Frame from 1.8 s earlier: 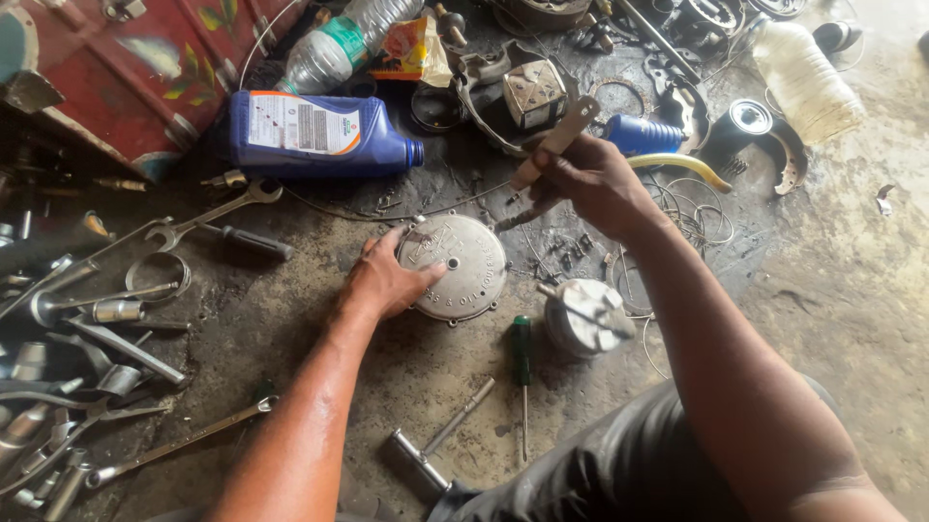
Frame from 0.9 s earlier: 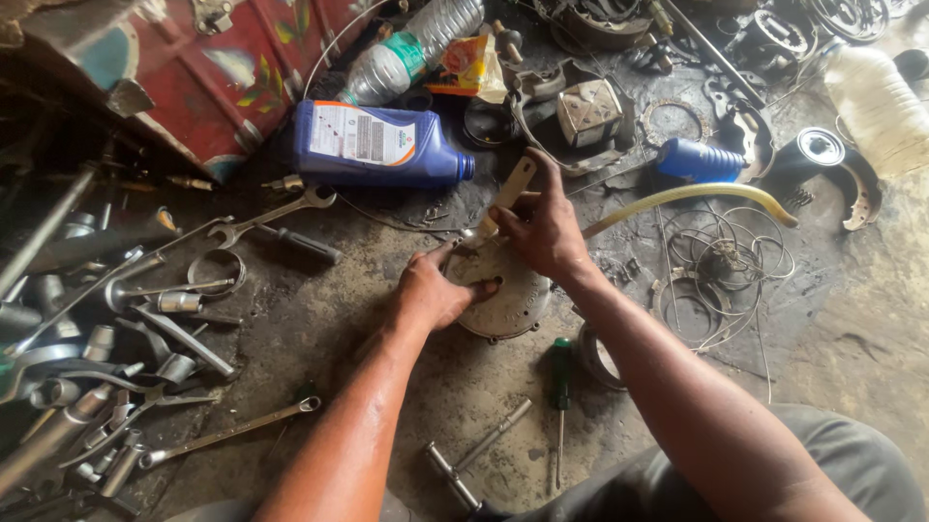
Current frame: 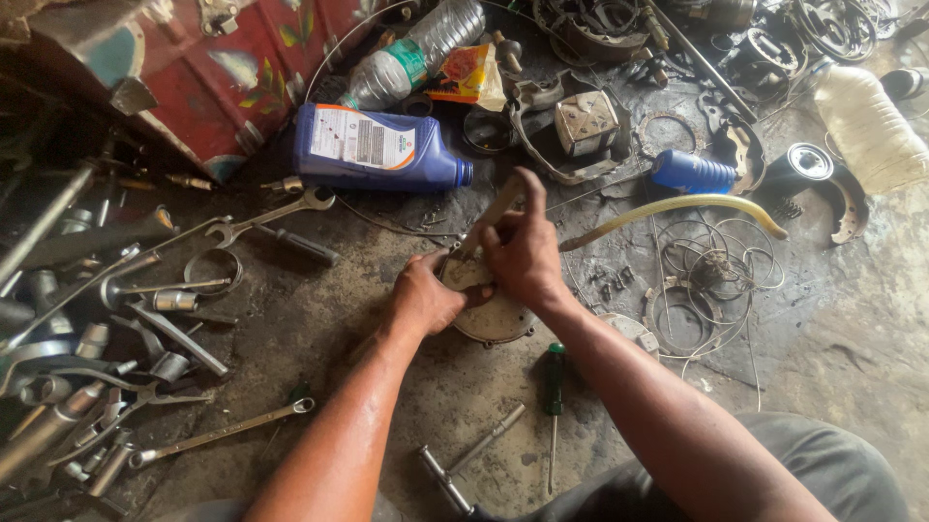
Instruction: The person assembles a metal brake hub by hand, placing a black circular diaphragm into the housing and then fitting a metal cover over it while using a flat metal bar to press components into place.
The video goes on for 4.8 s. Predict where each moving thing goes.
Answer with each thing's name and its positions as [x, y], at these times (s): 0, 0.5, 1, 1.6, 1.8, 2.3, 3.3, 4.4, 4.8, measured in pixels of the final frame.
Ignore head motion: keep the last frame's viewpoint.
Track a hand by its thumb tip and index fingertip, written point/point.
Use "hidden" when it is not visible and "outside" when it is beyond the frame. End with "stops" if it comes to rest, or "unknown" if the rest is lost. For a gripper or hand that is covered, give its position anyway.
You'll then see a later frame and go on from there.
flat metal bar with a hole: [492, 215] [487, 215] [476, 223] [484, 214] [533, 185] [496, 219] [437, 226] [442, 236] [437, 236]
right hand: [486, 230]/[518, 168] [485, 229]/[524, 165] [484, 230]/[512, 170] [479, 231]/[517, 163] [514, 205]/[557, 143] [485, 234]/[490, 223] [453, 240]/[454, 240] [460, 241]/[451, 235] [452, 249]/[436, 241]

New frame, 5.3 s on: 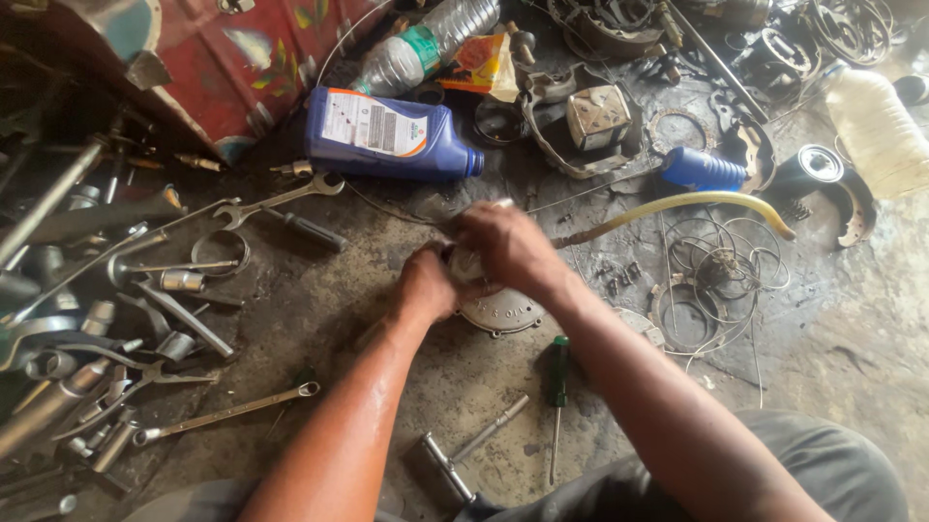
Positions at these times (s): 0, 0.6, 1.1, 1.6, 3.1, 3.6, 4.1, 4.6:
flat metal bar with a hole: [456, 232] [471, 212] [464, 219] [455, 225] [491, 193] [505, 198] [494, 205] [497, 204]
left hand: [497, 287]/[458, 243] [500, 284]/[452, 255] [498, 287]/[461, 260] [499, 289]/[457, 259] [480, 298]/[455, 254] [486, 296]/[453, 250] stops
right hand: [467, 245]/[454, 230] [476, 231]/[473, 220] [473, 240]/[470, 226] [475, 244]/[469, 234] [500, 221]/[487, 213] [496, 212]/[494, 206] [488, 223]/[490, 213] [490, 217]/[490, 210]

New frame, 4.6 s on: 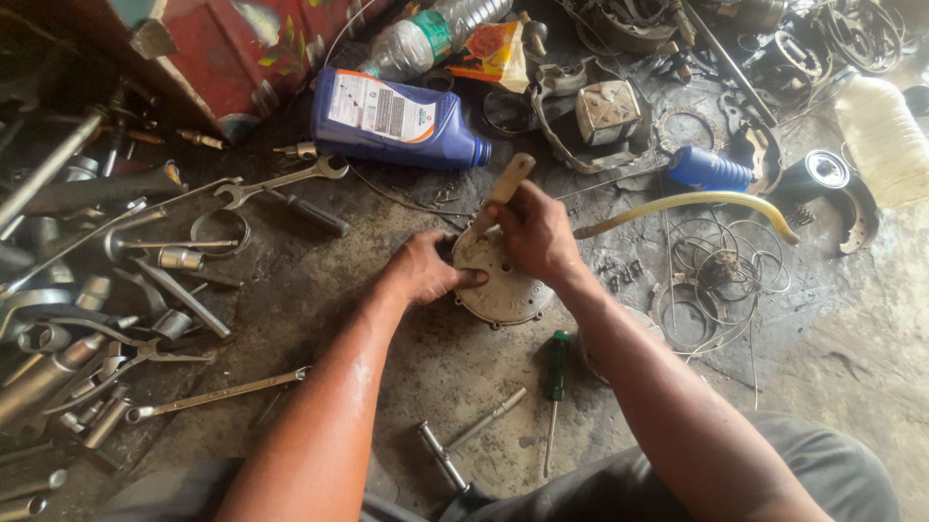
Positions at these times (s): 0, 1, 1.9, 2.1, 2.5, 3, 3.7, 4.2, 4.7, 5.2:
flat metal bar with a hole: [501, 194] [497, 195] [500, 190] [503, 186] [475, 186] [525, 170] [486, 204] stops
right hand: [493, 208]/[494, 200] [489, 212]/[492, 200] [488, 210]/[491, 199] [488, 211]/[491, 203] [473, 216]/[472, 214] [514, 192]/[510, 191] [489, 223]/[496, 216] stops

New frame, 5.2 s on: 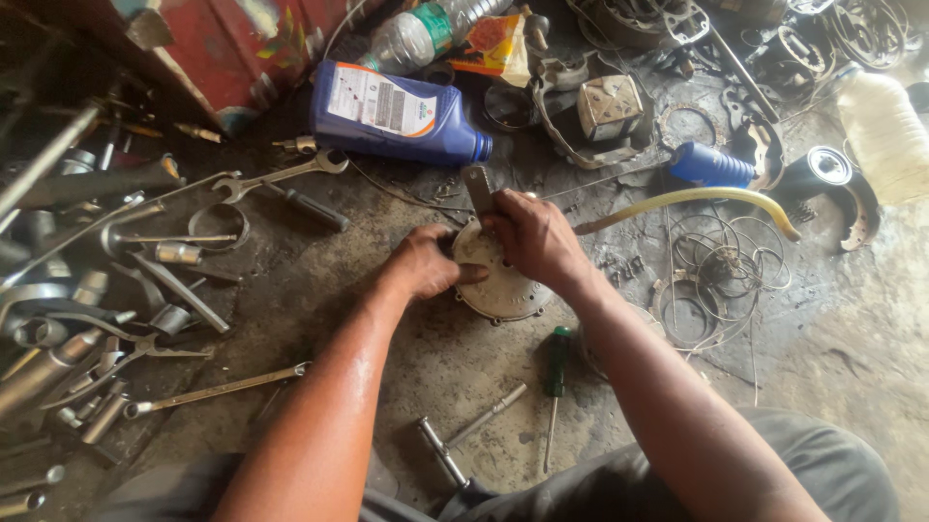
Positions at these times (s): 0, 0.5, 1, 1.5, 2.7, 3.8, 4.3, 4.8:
flat metal bar with a hole: [482, 202] [489, 203] [482, 207] [487, 203] [459, 215] [461, 214] [456, 222] [515, 201]
right hand: [487, 217]/[495, 215] [492, 220]/[497, 213] [489, 221]/[488, 218] [485, 220]/[488, 219] [485, 224]/[469, 211] [476, 221]/[470, 212] [478, 223]/[464, 219] [498, 221]/[502, 206]

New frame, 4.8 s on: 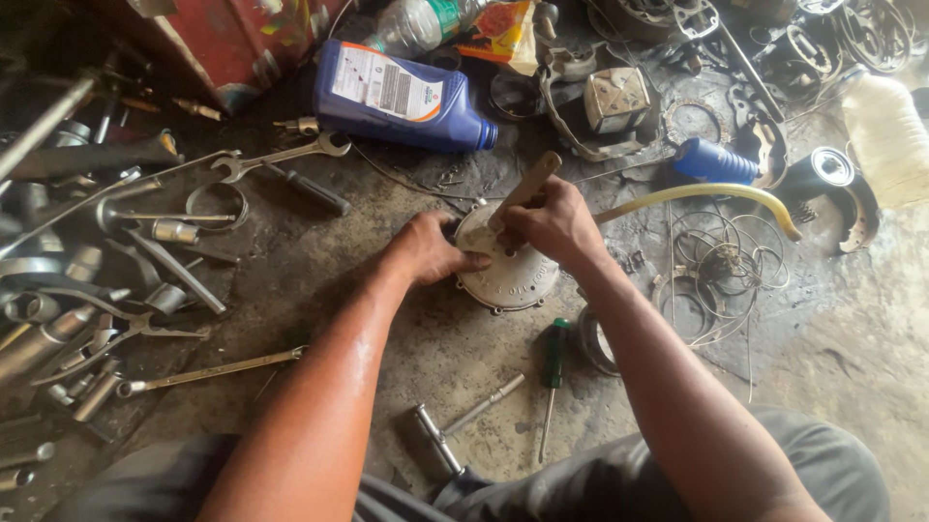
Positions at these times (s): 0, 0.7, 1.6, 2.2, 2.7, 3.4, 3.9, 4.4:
flat metal bar with a hole: [524, 191] [526, 189] [525, 195] [526, 195] [534, 192] [534, 173] [507, 163] [493, 174]
right hand: [506, 211]/[511, 195] [503, 206]/[527, 183] [499, 212]/[516, 199] [499, 210]/[516, 197] [501, 203]/[514, 198] [506, 190]/[499, 188] [499, 190]/[500, 164] [495, 203]/[491, 185]

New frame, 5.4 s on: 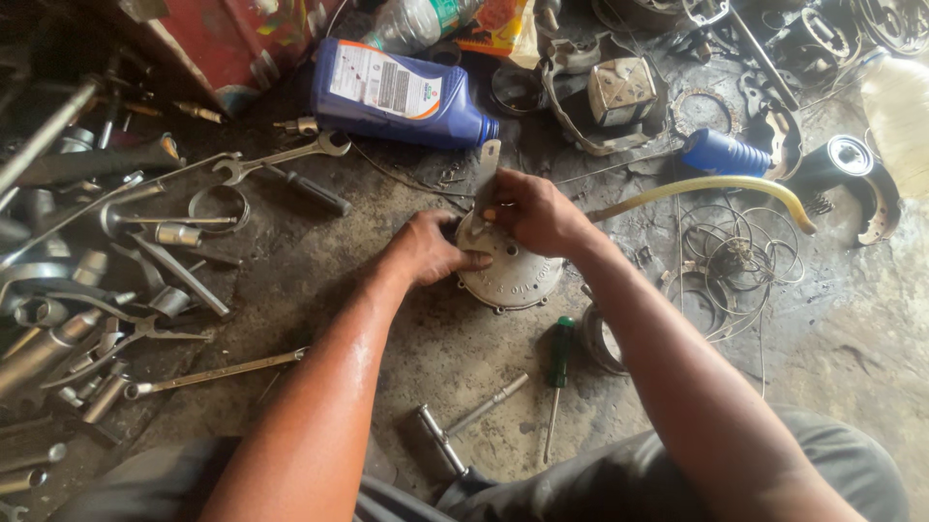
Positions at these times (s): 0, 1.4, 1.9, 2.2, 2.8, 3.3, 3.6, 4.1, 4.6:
flat metal bar with a hole: [485, 183] [482, 173] [500, 167] [486, 171] [517, 162] [497, 179] [558, 141] [516, 167] [497, 166]
left hand: [491, 267]/[449, 215] [486, 264]/[462, 225] [487, 264]/[459, 222] [488, 264]/[460, 226] [486, 263]/[459, 222] [484, 263]/[449, 217] [484, 263]/[460, 227] [486, 263]/[456, 221] [486, 264]/[466, 234]
right hand: [492, 207]/[485, 200] [487, 203]/[480, 187] [490, 200]/[489, 175] [479, 206]/[473, 180] [496, 194]/[496, 181] [497, 206]/[498, 203] [547, 165]/[544, 164] [510, 189]/[510, 185] [492, 192]/[498, 185]

